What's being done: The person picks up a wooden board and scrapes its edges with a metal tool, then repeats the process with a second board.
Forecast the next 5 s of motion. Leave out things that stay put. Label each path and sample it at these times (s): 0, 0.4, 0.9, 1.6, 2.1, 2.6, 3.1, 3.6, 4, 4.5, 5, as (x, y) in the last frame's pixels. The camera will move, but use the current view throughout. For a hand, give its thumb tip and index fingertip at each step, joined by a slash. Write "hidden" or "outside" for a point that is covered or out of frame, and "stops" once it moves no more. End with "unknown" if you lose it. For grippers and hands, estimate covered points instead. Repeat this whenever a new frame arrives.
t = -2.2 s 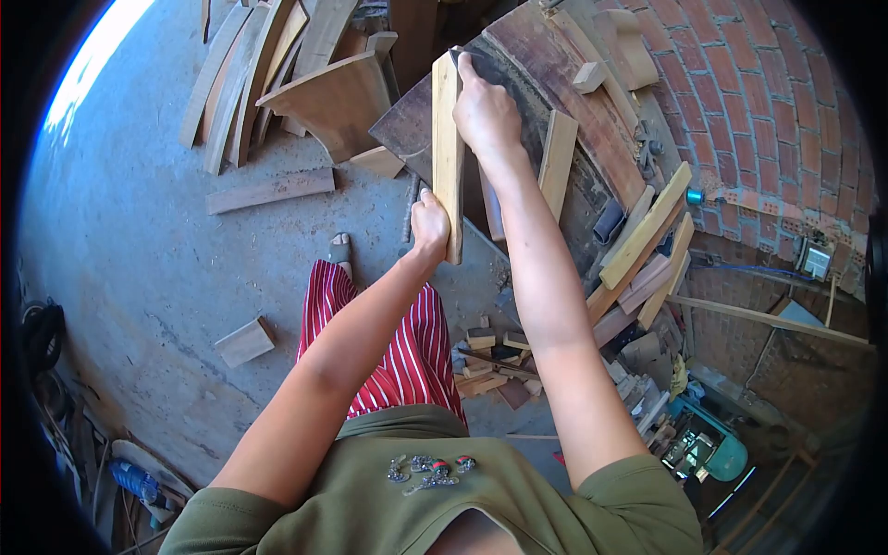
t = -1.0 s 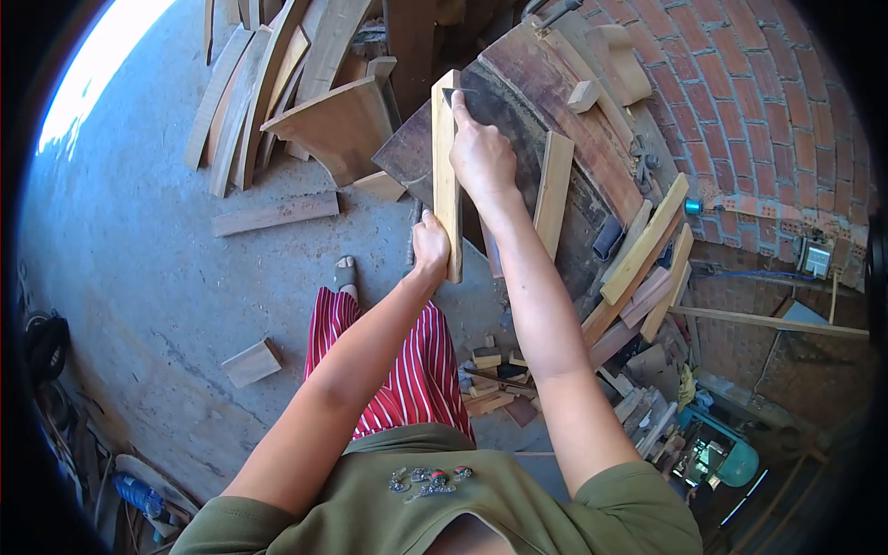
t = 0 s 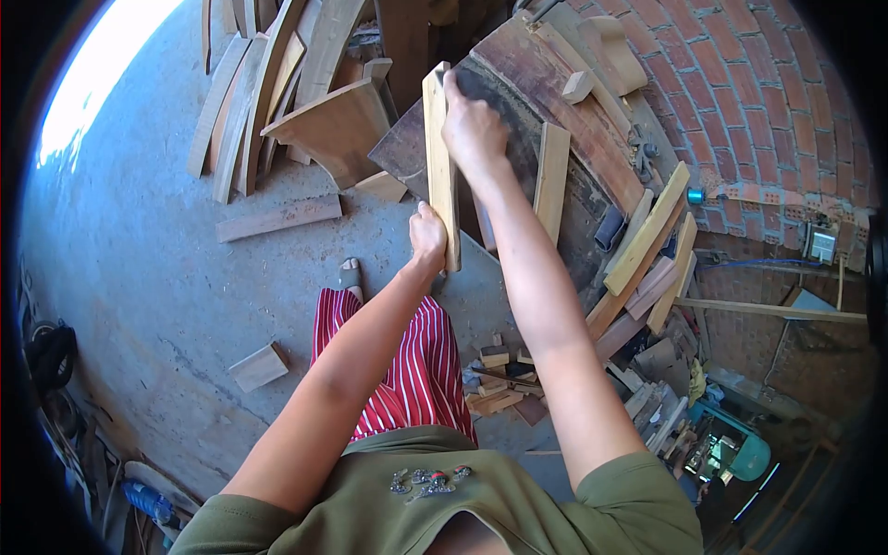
wide metal chisel with dark handle: (472, 155) (468, 141) (468, 155) (473, 214) (472, 191) (471, 206) (469, 200) (472, 217) (474, 222) (474, 230) (467, 198)
right hand: (456, 112)/(453, 73) (453, 97)/(450, 60) (452, 111)/(447, 75) (457, 179)/(453, 136) (459, 150)/(455, 110) (454, 173)/(450, 125) (458, 160)/(455, 118) (457, 184)/(450, 139) (458, 180)/(450, 139) (448, 204)/(450, 152) (459, 158)/(455, 115)

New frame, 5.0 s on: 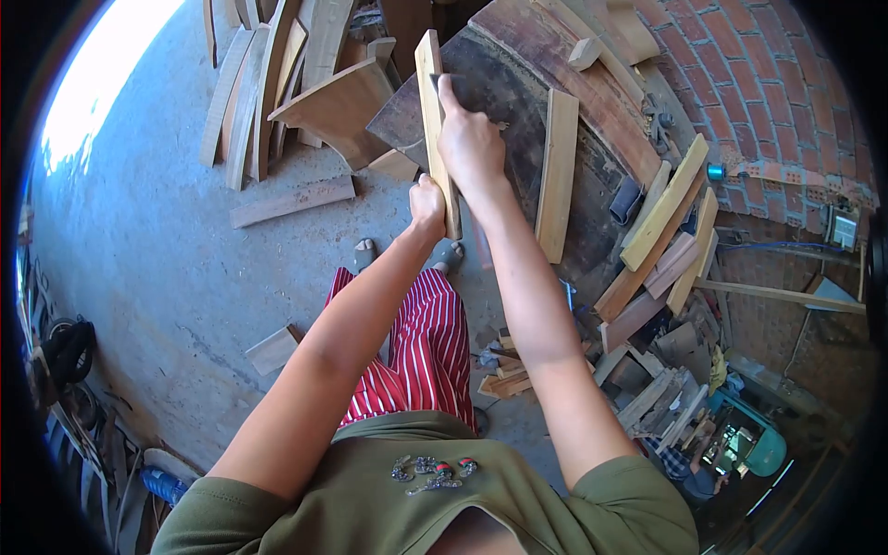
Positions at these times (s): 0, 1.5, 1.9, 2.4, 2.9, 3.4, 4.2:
wide metal chisel with dark handle: (466, 164) (470, 174) (460, 146) (471, 174) (462, 138) (455, 103) (459, 130)
right hand: (455, 123)/(450, 80) (451, 136)/(442, 92) (439, 111)/(433, 72) (453, 141)/(440, 102) (445, 98)/(434, 59) (437, 65)/(428, 30) (439, 88)/(428, 48)

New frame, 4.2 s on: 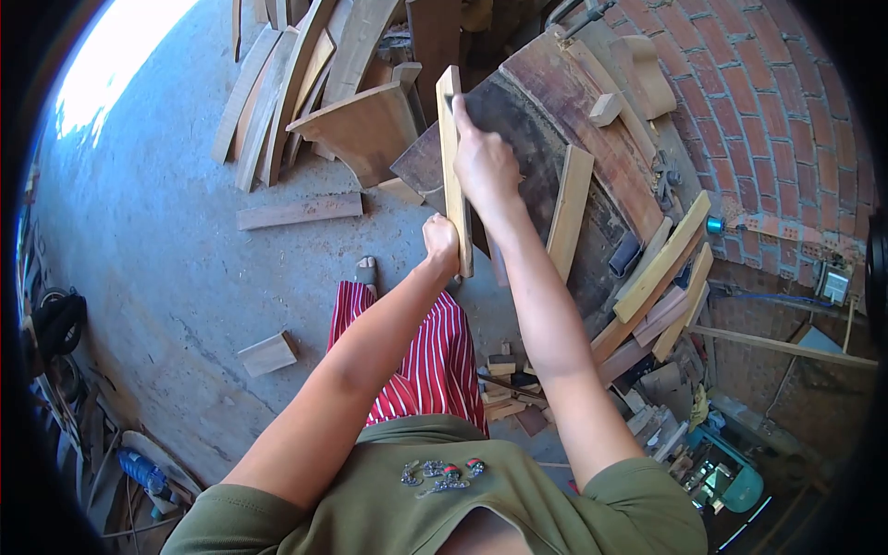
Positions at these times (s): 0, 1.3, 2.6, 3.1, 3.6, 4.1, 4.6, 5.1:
wide metal chisel with dark handle: (481, 186) (486, 241) (478, 167) (486, 193) (477, 154) (480, 184) (478, 161) (534, 205)
right hand: (467, 142)/(461, 99) (469, 210)/(465, 163) (468, 126)/(463, 85) (471, 154)/(463, 113) (465, 117)/(457, 76) (466, 144)/(458, 102) (465, 118)/(459, 75) (528, 176)/(534, 143)

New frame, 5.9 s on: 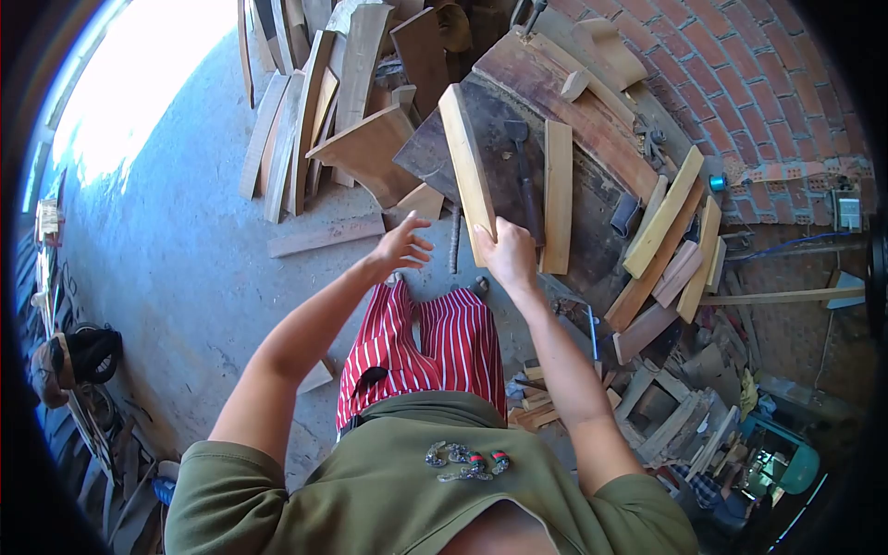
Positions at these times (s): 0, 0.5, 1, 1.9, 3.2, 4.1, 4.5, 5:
wide metal chisel with dark handle: (526, 179) (526, 179) (518, 182) (470, 205) (472, 200) (469, 149) (469, 156) (467, 143)
left hand: (414, 214)/(429, 226) (437, 195)/(457, 208) (437, 177)/(458, 198) (437, 179)/(463, 193) (438, 179)/(464, 192) (437, 182)/(463, 203) stops
right hand: (479, 227)/(493, 236) (487, 187)/(499, 177) (513, 180)/(524, 151) (455, 180)/(464, 148) (459, 179)/(464, 147) (458, 127)/(462, 99) (457, 133)/(460, 104) (455, 122)/(457, 93)

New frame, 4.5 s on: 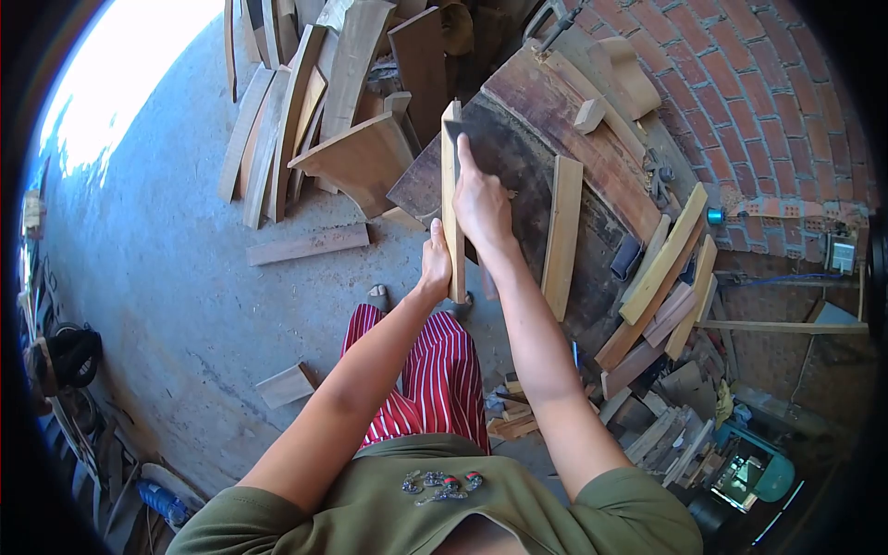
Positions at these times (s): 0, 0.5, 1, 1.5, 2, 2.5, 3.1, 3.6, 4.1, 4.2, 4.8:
wide metal chisel with dark handle: (476, 205) (475, 189) (480, 216) (474, 178) (478, 206) (477, 187) (476, 173) (479, 210) (476, 180) (476, 193) (479, 191)
right hand: (464, 175)/(469, 139) (462, 161)/(465, 125) (466, 178)/(468, 145) (462, 151)/(465, 119) (464, 174)/(465, 136) (465, 159)/(467, 122) (463, 142)/(465, 107) (462, 186)/(464, 147) (462, 149)/(467, 117) (464, 163)/(467, 130) (469, 157)/(473, 120)

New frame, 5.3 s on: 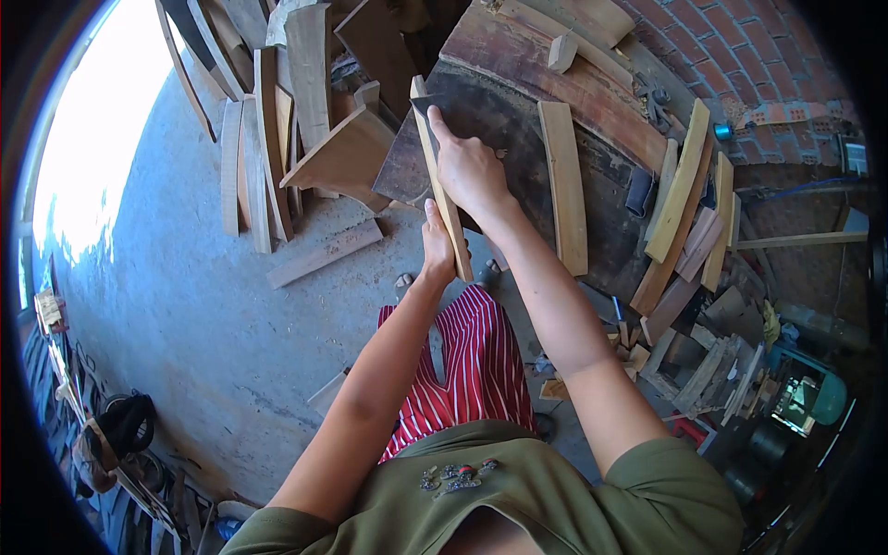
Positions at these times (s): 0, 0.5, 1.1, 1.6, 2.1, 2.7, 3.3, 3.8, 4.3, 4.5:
pale wooden board: (440, 180) (438, 182) (438, 176) (439, 180) (441, 184) (441, 182) (445, 178) (424, 235) (458, 264) (542, 212)
wide metal chisel with dark handle: (465, 180) (455, 146) (483, 259) (474, 217) (459, 165) (465, 189) (472, 132) (610, 209) (669, 264) (669, 264)
left hand: (424, 198)/(456, 221) (424, 200)/(456, 224) (430, 200)/(461, 210) (428, 201)/(462, 211) (425, 200)/(458, 222) (425, 200)/(459, 220) (426, 199)/(447, 223) (422, 268)/(459, 276) (384, 253)/(477, 318) (333, 178)/(466, 146)
right hand: (447, 153)/(438, 114) (434, 118)/(428, 82) (460, 230)/(454, 181) (452, 190)/(447, 143) (439, 133)/(436, 93) (445, 162)/(439, 125) (454, 95)/(449, 72) (600, 186)/(608, 159) (617, 177)/(594, 191) (676, 262)/(648, 249)

